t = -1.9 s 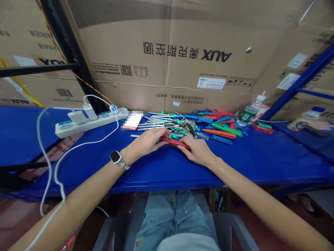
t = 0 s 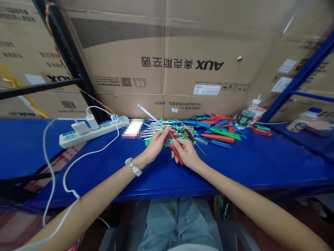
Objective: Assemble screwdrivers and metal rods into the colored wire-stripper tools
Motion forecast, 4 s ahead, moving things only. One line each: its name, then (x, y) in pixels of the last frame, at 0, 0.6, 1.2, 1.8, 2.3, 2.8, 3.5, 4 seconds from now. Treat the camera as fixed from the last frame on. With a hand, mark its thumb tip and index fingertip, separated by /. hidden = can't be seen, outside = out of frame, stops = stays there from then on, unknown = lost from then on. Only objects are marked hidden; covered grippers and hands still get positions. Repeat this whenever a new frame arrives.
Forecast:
red-handled tool with metal rod: (171, 140) (163, 134) (175, 135) (173, 138) (170, 138) (169, 138) (172, 136) (167, 138)
left hand: (170, 128)/(172, 137) (178, 122)/(171, 131) (179, 140)/(178, 144) (173, 141)/(171, 144) (175, 141)/(174, 139) (176, 140)/(175, 144) (175, 139)/(175, 140) (178, 137)/(175, 146)
right hand: (172, 140)/(172, 148) (174, 135)/(177, 140) (181, 122)/(176, 131) (180, 123)/(181, 131) (180, 126)/(181, 131) (182, 125)/(180, 132) (185, 120)/(182, 130) (177, 126)/(178, 131)

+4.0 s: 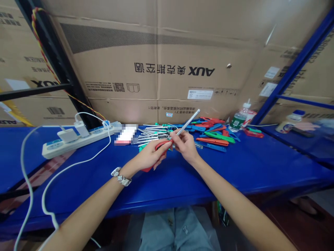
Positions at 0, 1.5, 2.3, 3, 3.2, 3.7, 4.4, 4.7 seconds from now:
red-handled tool with metal rod: (162, 144) (150, 146) (154, 148) (155, 150) (155, 150) (156, 150) (157, 150) (162, 148)
small green plastic collar: hidden hidden (186, 134) (190, 131) (190, 130) (192, 129) (186, 137) (172, 144)
left hand: (173, 143)/(170, 152) (156, 146)/(150, 149) (158, 150)/(152, 153) (162, 151)/(161, 150) (162, 150)/(160, 152) (163, 150)/(161, 152) (162, 151)/(160, 150) (164, 151)/(162, 147)
right hand: (172, 132)/(173, 137) (162, 151)/(163, 148) (187, 131)/(184, 132) (186, 132)/(184, 130) (186, 131)/(184, 130) (187, 127)/(183, 130) (186, 131)/(189, 138) (172, 136)/(177, 147)

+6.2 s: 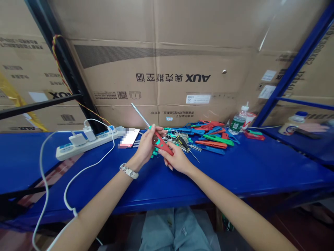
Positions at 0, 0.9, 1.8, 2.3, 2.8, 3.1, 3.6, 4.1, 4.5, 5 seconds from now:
red-handled tool with metal rod: (161, 142) (164, 162) (163, 162) (165, 162) stops
black and yellow screwdriver: (184, 143) (181, 142) (175, 132) (174, 138) (173, 138) stops
left hand: (160, 125)/(163, 131) (168, 162)/(161, 162) (162, 167)/(166, 159) (163, 164)/(167, 165) (162, 162)/(161, 165) (158, 161)/(159, 166) (157, 162)/(157, 167) stops
right hand: (158, 150)/(163, 152) (175, 152)/(174, 147) (169, 133)/(174, 137) (168, 138)/(173, 141) (167, 139)/(172, 143) (165, 140)/(170, 144) stops

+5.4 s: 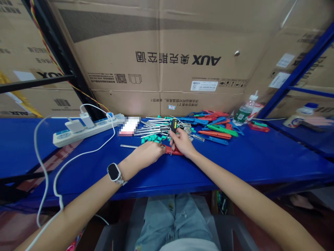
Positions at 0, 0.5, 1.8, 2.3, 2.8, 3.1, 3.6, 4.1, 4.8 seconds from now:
red-handled tool with metal rod: (168, 151) (167, 150) (169, 139) (168, 142) stops
black and yellow screwdriver: (174, 126) (176, 134) hidden hidden hidden hidden hidden hidden hidden
left hand: (160, 151)/(160, 157) (162, 153)/(166, 151) (169, 135)/(173, 130) (170, 137)/(174, 132) (169, 139)/(175, 136) (168, 140)/(173, 137) stops
right hand: (166, 130)/(172, 135) (175, 138)/(179, 137) (167, 140)/(166, 137) (168, 142)/(161, 140) (167, 144)/(162, 142) (166, 144)/(162, 144) stops

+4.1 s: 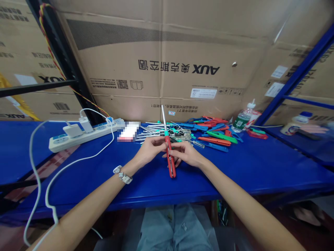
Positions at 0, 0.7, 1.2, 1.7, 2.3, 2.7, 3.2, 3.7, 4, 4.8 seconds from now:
red-handled tool with metal rod: (169, 151) (169, 151) (169, 151) (167, 146) (167, 147) (164, 156) (166, 158) (162, 159) stops
black and yellow screwdriver: hidden hidden hidden hidden (175, 142) (175, 142) (175, 142) (176, 137) (172, 122) (189, 125)
small green plastic collar: (166, 134) (167, 134) (167, 133) (158, 133) (155, 141) hidden hidden hidden (142, 162) (142, 162)
left hand: (170, 144)/(173, 143) (170, 145)/(172, 143) (171, 144)/(172, 143) (170, 143)/(167, 141) (159, 152)/(153, 157) (163, 158)/(162, 160) (167, 164)/(165, 156) (170, 160)/(167, 156) (158, 141)/(153, 149) (168, 141)/(168, 139)
right hand: (167, 152)/(161, 151) (166, 154)/(162, 153) (166, 154)/(164, 153) (168, 151)/(166, 145) (173, 152)/(170, 149) (172, 161)/(169, 156) (179, 147)/(176, 147) (175, 140)/(180, 142) (166, 130)/(172, 129) (176, 127)/(178, 130)

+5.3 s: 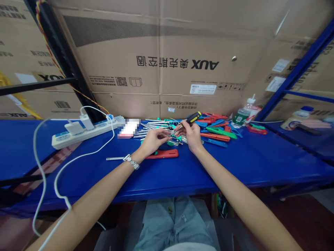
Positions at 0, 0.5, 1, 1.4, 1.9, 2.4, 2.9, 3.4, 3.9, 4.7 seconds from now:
black and yellow screwdriver: (193, 119) (191, 119) (192, 118) (192, 117) (192, 117) (192, 117) (191, 117) (187, 120) (184, 123) (187, 121)
left hand: (172, 139)/(171, 136) (170, 140)/(171, 134) (172, 140)/(172, 132) (171, 140)/(172, 133) (172, 141)/(173, 133) (171, 140)/(171, 132) (172, 141)/(172, 133) (177, 159)/(172, 150) (174, 154)/(168, 150) (174, 146)/(174, 148)
right hand: (181, 118)/(182, 123) (181, 119)/(181, 124) (181, 119)/(181, 123) (181, 119)/(181, 123) (180, 119)/(181, 123) (180, 119)/(181, 123) (179, 120)/(180, 124) (179, 125)/(181, 128) (174, 128)/(177, 130) (177, 126)/(179, 128)

